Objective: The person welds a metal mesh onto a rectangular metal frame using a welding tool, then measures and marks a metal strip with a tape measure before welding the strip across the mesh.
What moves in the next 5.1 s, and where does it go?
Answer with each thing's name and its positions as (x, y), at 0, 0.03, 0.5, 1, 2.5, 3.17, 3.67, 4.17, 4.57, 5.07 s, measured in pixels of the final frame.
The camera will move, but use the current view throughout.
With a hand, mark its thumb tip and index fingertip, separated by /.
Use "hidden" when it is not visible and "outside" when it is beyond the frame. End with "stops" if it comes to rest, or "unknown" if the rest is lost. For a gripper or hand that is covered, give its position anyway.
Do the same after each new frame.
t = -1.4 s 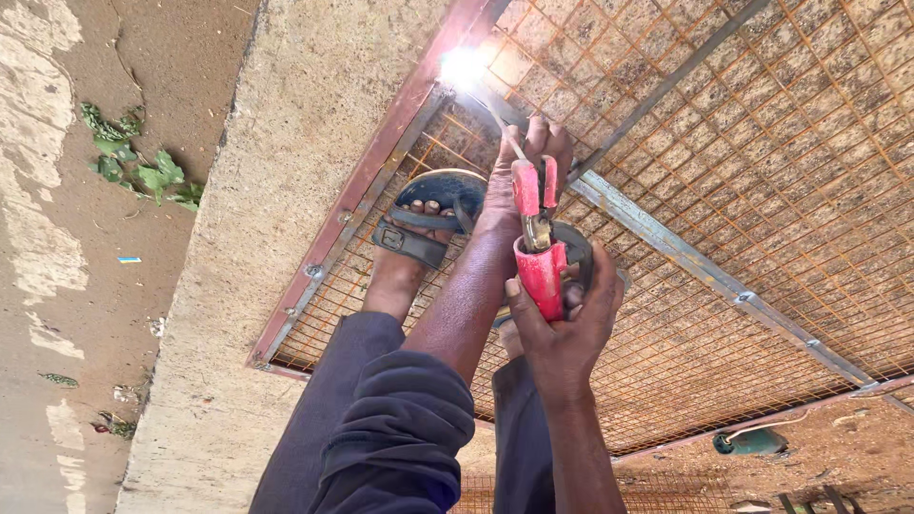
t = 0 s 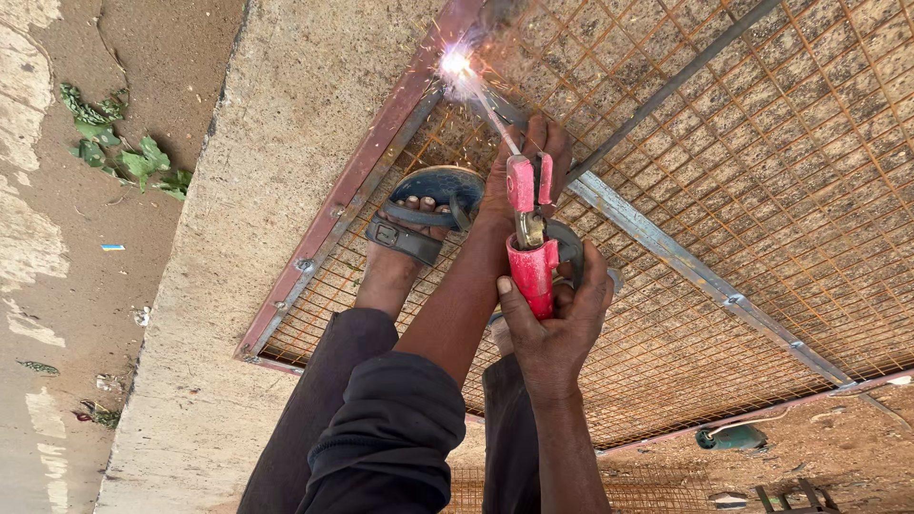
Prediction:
red welding electrode holder: (531, 240) (531, 240) (531, 240) (531, 237) (527, 234) (525, 230) (521, 230) stops
left hand: (534, 162)/(552, 134) (532, 161)/(551, 133) (536, 161)/(548, 136) (513, 138)/(523, 138) (506, 132)/(522, 131) (514, 125)/(523, 137) (537, 145)/(524, 154) (516, 145)/(528, 141) (533, 168)/(550, 146) (540, 172)/(558, 139)
right hand: (507, 281)/(584, 240) (507, 281)/(584, 240) (507, 281)/(583, 239) (505, 279)/(581, 236) (503, 278)/(577, 232) (502, 275)/(579, 230) (500, 272)/(574, 227) stops

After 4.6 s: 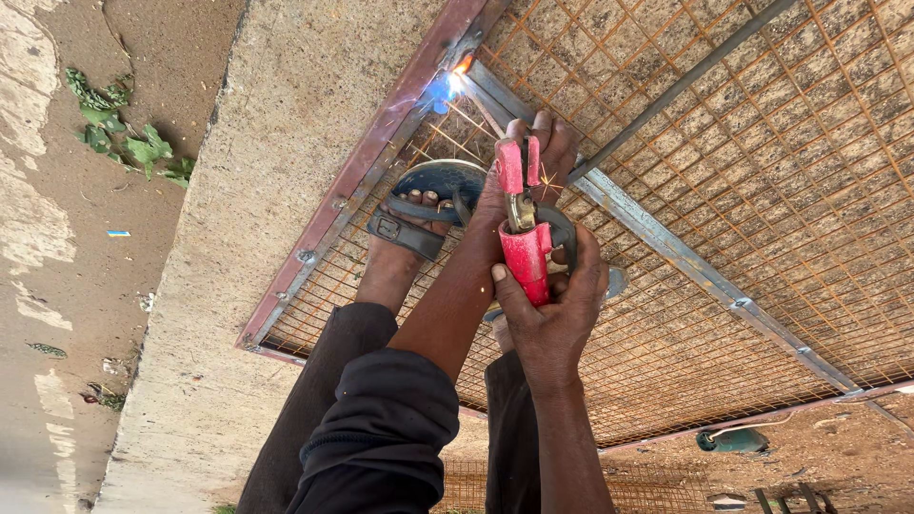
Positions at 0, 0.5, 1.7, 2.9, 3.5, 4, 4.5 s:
red welding electrode holder: (523, 224) (520, 224) (517, 226) (620, 262) (768, 458) (756, 475) (691, 504)
black welding cable: (613, 144) (613, 144) (613, 144) hidden (497, 197) (458, 204) (465, 224)
right hand: (500, 270)/(577, 224) (499, 270)/(576, 224) (497, 272)/(574, 224) (577, 302)/(649, 278) (747, 477)/(716, 462) (746, 487)/(723, 467) (678, 504)/(674, 495)

